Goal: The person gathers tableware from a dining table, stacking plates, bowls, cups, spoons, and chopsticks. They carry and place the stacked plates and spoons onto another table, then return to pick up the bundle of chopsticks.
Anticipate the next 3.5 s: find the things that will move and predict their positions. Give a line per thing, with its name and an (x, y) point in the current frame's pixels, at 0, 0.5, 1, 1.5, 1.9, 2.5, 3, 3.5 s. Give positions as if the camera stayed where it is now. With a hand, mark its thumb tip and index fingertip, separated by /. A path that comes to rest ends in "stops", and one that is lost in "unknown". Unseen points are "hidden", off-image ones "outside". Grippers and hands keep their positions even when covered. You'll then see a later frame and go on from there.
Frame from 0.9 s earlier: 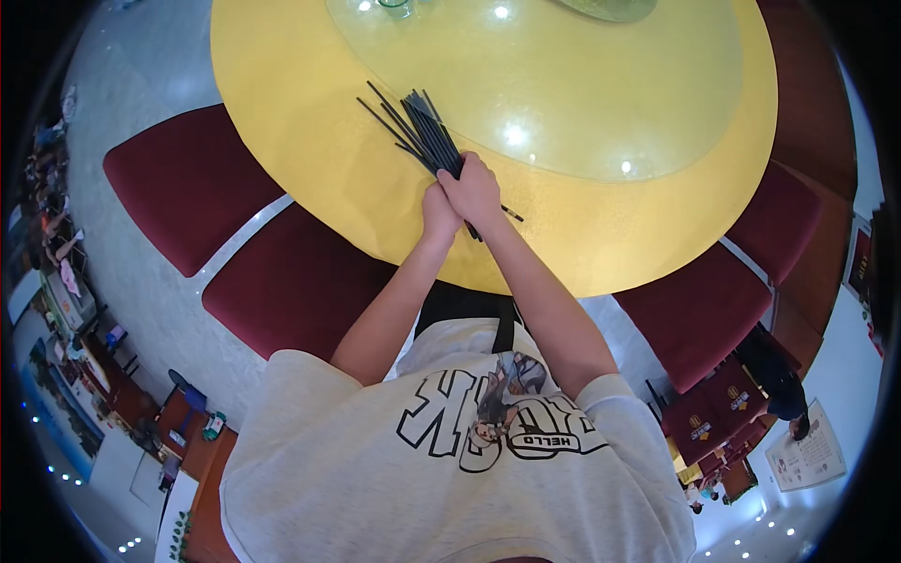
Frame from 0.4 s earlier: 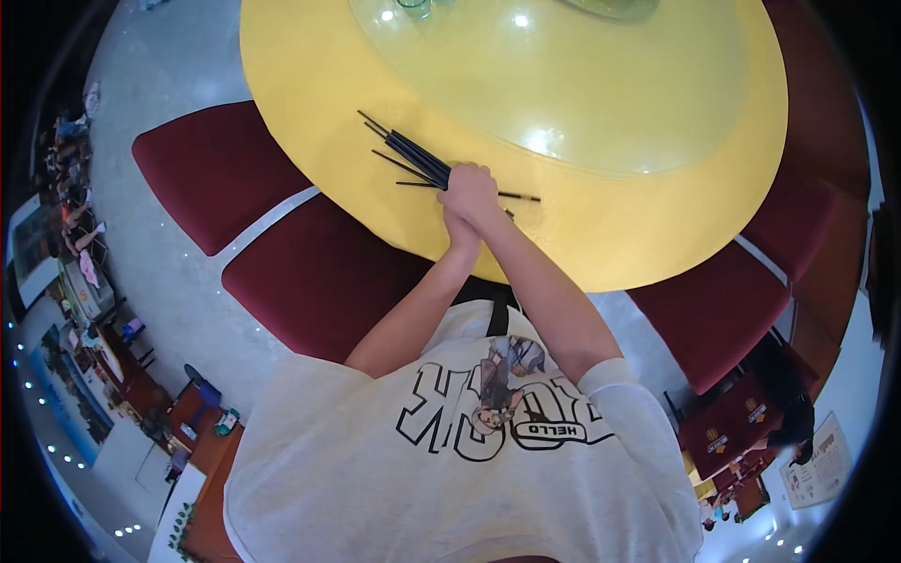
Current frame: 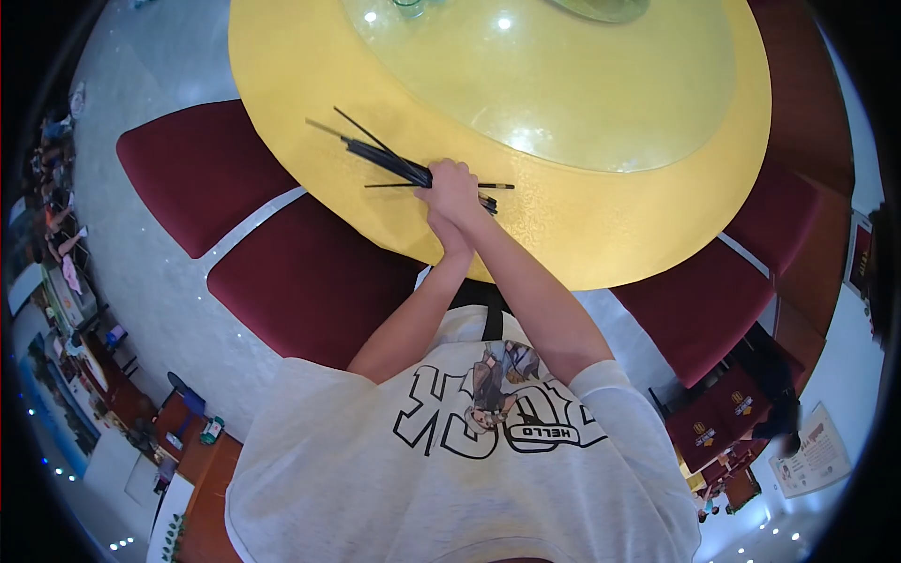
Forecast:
bundle of black chopsticks: (418, 173) (520, 157) (510, 187) (533, 176) (546, 206) (535, 190) (549, 215) (554, 203)
left hand: (439, 194)/(452, 178) (496, 173)/(488, 153) (503, 174)/(508, 162) (525, 207)/(523, 172) (573, 234)/(582, 192) (571, 202)/(560, 197) (568, 215)/(572, 209) (575, 203)/(570, 199)
right hand: (425, 194)/(434, 179) (484, 159)/(487, 157) (478, 182)/(493, 174) (505, 173)/(513, 175) (527, 185)/(528, 181) (526, 174)/(519, 172) (544, 185)/(541, 177) (538, 189)/(530, 185)

